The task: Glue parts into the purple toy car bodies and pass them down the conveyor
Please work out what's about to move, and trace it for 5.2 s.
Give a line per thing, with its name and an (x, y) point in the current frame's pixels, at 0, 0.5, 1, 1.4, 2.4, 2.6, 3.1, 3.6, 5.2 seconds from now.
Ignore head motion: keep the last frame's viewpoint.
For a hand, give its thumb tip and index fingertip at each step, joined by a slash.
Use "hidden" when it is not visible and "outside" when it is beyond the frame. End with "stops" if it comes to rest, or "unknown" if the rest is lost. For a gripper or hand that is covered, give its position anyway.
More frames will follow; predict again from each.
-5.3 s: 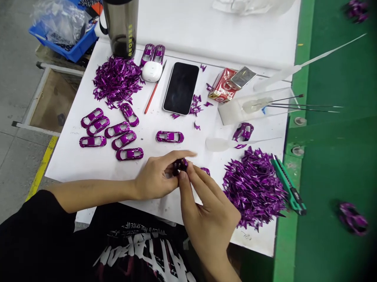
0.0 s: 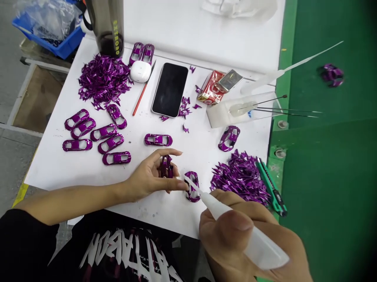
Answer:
purple toy car body: (166, 168) (166, 167) (166, 166) (165, 174) (172, 182) (170, 179) (166, 171) (164, 171) (138, 222)
translucent glue bottle with long nozzle: hidden (248, 229) (262, 171) (198, 140) stops
small purple plastic part: hidden hidden hidden hidden (220, 219) (199, 180) (175, 167) hidden hidden
left hand: (191, 188)/(180, 155) (189, 184)/(181, 154) (188, 184)/(180, 155) (179, 182)/(176, 158) (192, 196)/(181, 168) (188, 178)/(177, 164) (172, 160)/(177, 159) (174, 164)/(176, 162) unknown

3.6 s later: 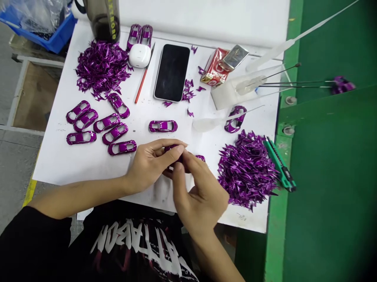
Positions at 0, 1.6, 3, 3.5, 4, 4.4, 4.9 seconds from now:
purple toy car body: (173, 155) (150, 209) (172, 148) (171, 147) (169, 145) (174, 155) (173, 156)
translucent glue bottle with long nozzle: (204, 124) (204, 124) hidden hidden (237, 135) (203, 125) (203, 125)
right hand: (174, 164)/(177, 147) (147, 213)/(150, 208) unknown

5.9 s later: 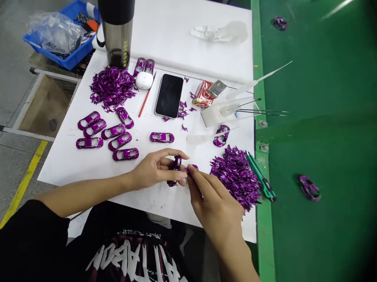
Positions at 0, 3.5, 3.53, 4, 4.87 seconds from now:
purple toy car body: (175, 170) (179, 163) (179, 163) (246, 187) hidden
purple toy car body: (309, 187) (309, 187) (309, 187) (309, 187) (183, 171)
left hand: (191, 179)/(188, 160) (189, 174)/(189, 156) (189, 173)/(188, 155) (197, 193)/(198, 167) (193, 175)/(186, 157)
right hand: (191, 176)/(185, 167) (251, 140)/(237, 140) (227, 153)/(215, 155) (241, 189)/(251, 185) (176, 179)/(179, 173)

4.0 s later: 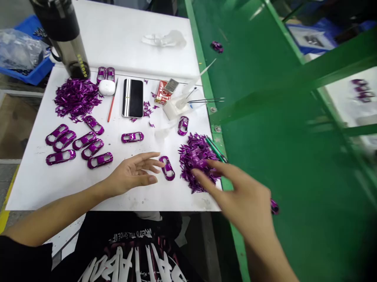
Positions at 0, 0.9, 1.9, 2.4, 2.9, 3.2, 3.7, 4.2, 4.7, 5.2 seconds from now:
purple toy car body: (274, 207) (146, 164) (135, 155) (136, 154) (135, 155) (138, 162) (137, 164) (137, 163) (135, 160) (133, 161)
translucent glue bottle with long nozzle: (163, 132) (163, 132) (200, 183) (194, 156) (188, 133) (164, 136) stops
small purple plastic part: hidden hidden hidden hidden hidden hidden (181, 148) (148, 155) (141, 156) hidden
left hand: (159, 179)/(161, 157) (156, 165)/(153, 150) (156, 164)/(146, 145) (154, 161)/(146, 145) (149, 161)/(145, 145) (151, 164)/(147, 152) (154, 166)/(146, 154) (142, 149)/(147, 151) (141, 150)/(144, 151) (140, 151)/(143, 152)
right hand: (197, 167)/(206, 163) (144, 172)/(149, 166) (165, 174)/(169, 183) unknown

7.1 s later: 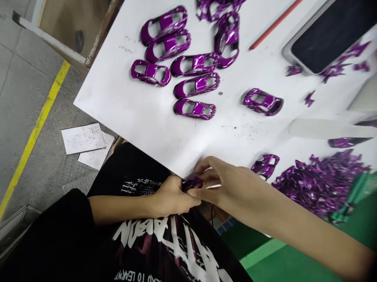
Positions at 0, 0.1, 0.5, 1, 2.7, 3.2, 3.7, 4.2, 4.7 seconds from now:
purple toy car body: (191, 185) (191, 187) (249, 203) (296, 206) (301, 133) (293, 133) (276, 142) (274, 140) (284, 152)
translucent glue bottle with long nozzle: (318, 128) (318, 128) (318, 128) (318, 128) hidden hidden hidden hidden outside
small purple plastic part: hidden hidden hidden hidden hidden hidden hidden outside (326, 172)
left hand: (199, 201)/(192, 195) (198, 204)/(192, 201) (273, 192)/(255, 166) (349, 200)/(288, 164) outside/(329, 125) (348, 160)/(328, 127) (310, 165)/(311, 141) (302, 167)/(309, 146) (352, 172)/(317, 141)
right hand: (189, 186)/(196, 179) (189, 188)/(192, 182) (286, 209)/(253, 182) (323, 214)/(301, 176) unknown

